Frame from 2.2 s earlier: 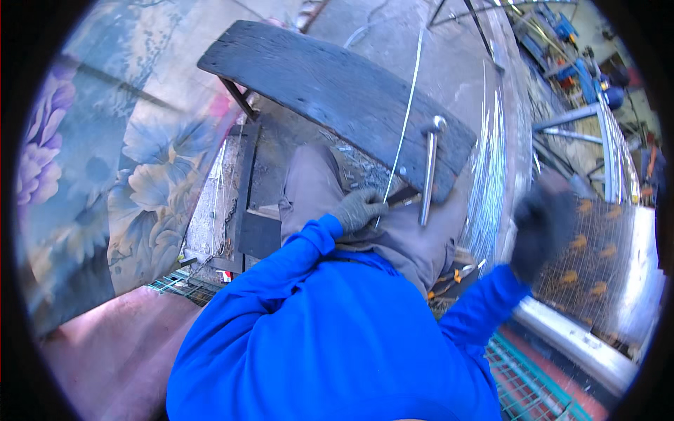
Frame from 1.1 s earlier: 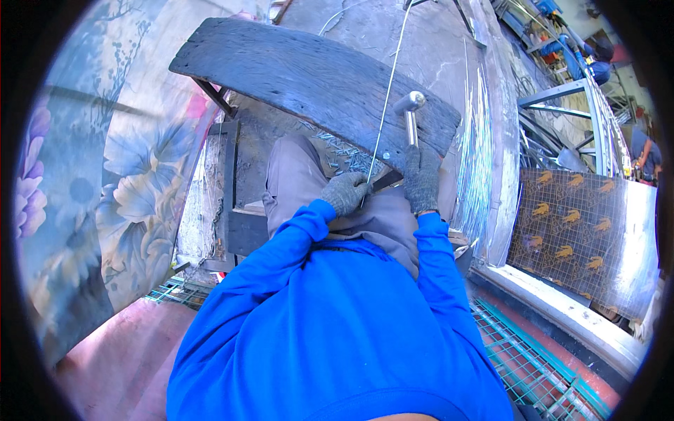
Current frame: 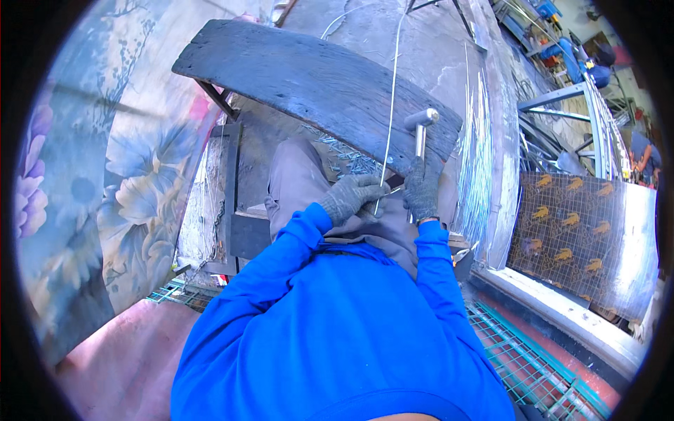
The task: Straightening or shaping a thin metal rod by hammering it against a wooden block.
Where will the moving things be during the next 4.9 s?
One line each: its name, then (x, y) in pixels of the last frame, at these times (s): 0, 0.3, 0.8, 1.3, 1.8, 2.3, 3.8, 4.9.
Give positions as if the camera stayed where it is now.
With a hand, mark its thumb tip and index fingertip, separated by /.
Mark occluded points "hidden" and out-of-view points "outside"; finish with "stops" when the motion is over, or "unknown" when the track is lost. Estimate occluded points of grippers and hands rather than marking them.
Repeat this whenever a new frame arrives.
thin metal rod: (393, 93) (397, 91) (397, 76) (397, 68) (399, 58) (401, 54) stops
steel hammer: (420, 145) (418, 143) (419, 141) (410, 139) (399, 143) (395, 146) (408, 147) (407, 151)
left hand: (383, 188)/(388, 193) (386, 176)/(395, 178) (373, 186)/(375, 188) (375, 185)/(373, 190) (378, 170)/(375, 171) (377, 165)/(381, 166) (383, 158)/(379, 165) (384, 159)/(379, 166)
right hand: (411, 166)/(411, 171) (412, 178)/(417, 159) (414, 168)/(417, 156) (408, 166)/(408, 166) (400, 172)/(402, 163) (396, 171)/(401, 171) (402, 171)/(405, 177) (399, 181)/(406, 170)

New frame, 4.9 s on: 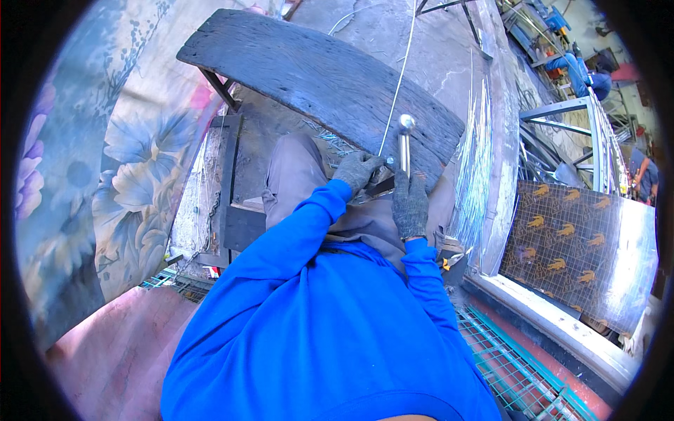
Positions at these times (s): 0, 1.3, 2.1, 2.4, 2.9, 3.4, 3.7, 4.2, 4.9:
thin metal rod: (406, 55) (404, 60) (397, 55) (399, 54) (398, 52) (393, 55) (395, 65) (405, 99) (404, 104)
steel hammer: (404, 155) (410, 155) (393, 154) (394, 153) (402, 152) (411, 151) (420, 153) (417, 155) (399, 148)
left hand: (381, 162)/(376, 168) (372, 158)/(365, 154) (379, 156)/(369, 158) (381, 157)/(371, 159) (380, 156)/(367, 158) (375, 156)/(365, 157) (370, 167)/(363, 168) (340, 199)/(335, 204) (338, 202)/(333, 206)
right hand: (395, 185)/(403, 173) (401, 189)/(405, 177) (391, 186)/(396, 172) (390, 183)/(399, 175) (396, 178)/(402, 170) (406, 189)/(407, 169) (412, 189)/(417, 172) (404, 192)/(408, 172) (396, 172)/(401, 170)

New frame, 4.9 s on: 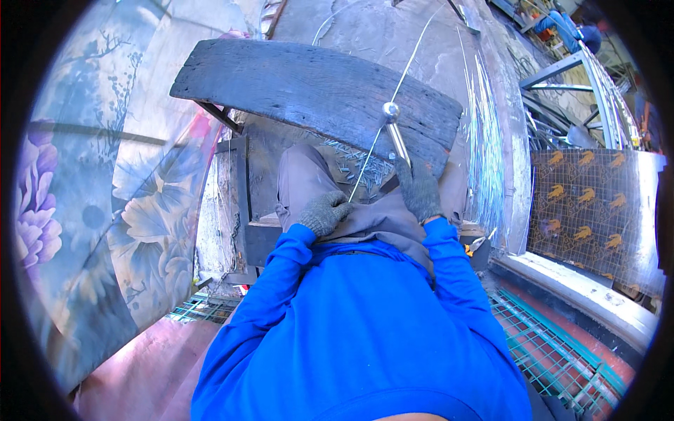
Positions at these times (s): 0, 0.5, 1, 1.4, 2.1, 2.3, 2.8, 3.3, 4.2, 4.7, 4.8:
thin metal rod: (394, 97) (376, 112) (376, 119) (368, 124) (360, 130) (356, 133) (351, 143) (348, 145) (338, 147) (345, 143) (346, 139)
steel hammer: (398, 142) (409, 144) (395, 123) (405, 130) (391, 118) (392, 118) (413, 129) (398, 115) (410, 137) stops
left hand: (348, 206)/(344, 210) (317, 226)/(309, 223) (321, 226)/(312, 220) (309, 235)/(301, 231) (293, 241)/(287, 236) (291, 242)/(286, 238) (279, 256)/(276, 251) (274, 257)/(268, 253) (253, 262)/(246, 255) (325, 164)/(317, 149) (331, 156)/(327, 147)
right hand: (399, 166)/(405, 163) (410, 163)/(414, 165) (395, 145)/(401, 143) (404, 146)/(409, 152) (390, 141)/(400, 142) (391, 137)/(402, 142) (412, 156)/(417, 150) (398, 135)/(406, 137) (408, 159)/(414, 159) stops

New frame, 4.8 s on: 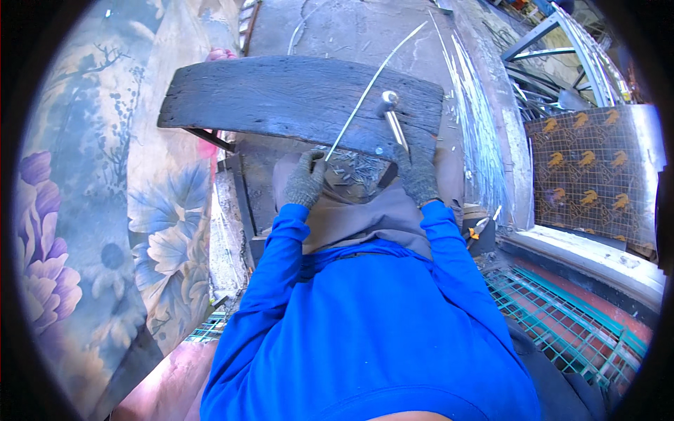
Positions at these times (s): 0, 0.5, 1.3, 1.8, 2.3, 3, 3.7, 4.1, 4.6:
thin metal rod: (336, 143) (338, 150) (340, 150) (335, 158) (325, 166) (319, 173) stops
steel hammer: (396, 129) (400, 129) (382, 125) (384, 126) (381, 136) (376, 125) (399, 138) (384, 128) (378, 140)
left hand: (324, 162)/(320, 154) (326, 170)/(326, 164) (329, 167)/(328, 162) (322, 177)/(323, 174) (311, 185)/(314, 183) (304, 196)/(305, 191) (306, 200)/(304, 194) (303, 204)/(300, 200) (304, 202)/(300, 200)
right hand: (398, 151)/(406, 152) (403, 151)/(408, 151) (387, 149)/(396, 151) (390, 147)/(398, 147) (386, 156)/(395, 157) (382, 146)/(393, 151) (397, 167)/(404, 158) (389, 159)/(395, 153) (383, 165)/(391, 162)

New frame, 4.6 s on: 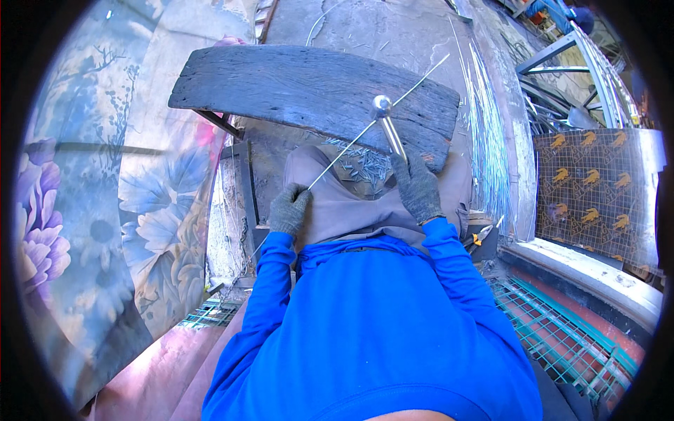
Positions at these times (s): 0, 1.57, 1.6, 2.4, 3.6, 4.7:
steel hammer: (392, 137) (417, 114) (420, 109) (409, 116) (398, 118) (411, 124)
left hand: (308, 194)/(304, 191) (295, 205)/(294, 206) (295, 205)/(293, 205) (290, 215)/(288, 216) (283, 220)/(282, 220) (272, 228)/(272, 229)
right hand: (395, 162)/(402, 160) (415, 138)/(417, 143) (417, 134)/(419, 139) (410, 145)/(413, 147) (405, 136)/(406, 136) (412, 145)/(413, 153)

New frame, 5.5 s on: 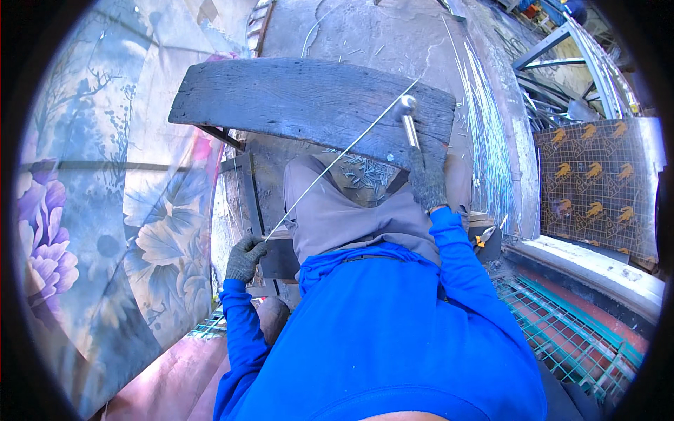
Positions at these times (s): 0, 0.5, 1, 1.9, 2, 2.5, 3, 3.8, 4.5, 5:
thin metal rod: (311, 186) (305, 187) (303, 187) (303, 190) (300, 193) (318, 189) (326, 184) (320, 184) (321, 187) (320, 190)
steel hammer: (411, 133) (424, 103) (420, 130) (419, 99) (413, 101) (421, 135) (426, 117) (413, 128) stops
left hand: (264, 247)/(264, 247) (254, 246)/(255, 248) (252, 247)/(252, 248) (254, 248)/(254, 248) (254, 249)/(254, 249) (279, 233)/(283, 233) (291, 228)/(296, 227) (281, 231)/(283, 234) (282, 235)/(283, 239) (280, 238)/(282, 240)
right hand: (410, 160)/(412, 161) (424, 128)/(427, 132) (421, 167)/(422, 151) (420, 114)/(428, 121) (419, 128)/(425, 125) (422, 157)/(423, 165) (424, 145)/(425, 146) (413, 160)/(414, 158) (419, 169)/(421, 158) (416, 166)/(417, 151)

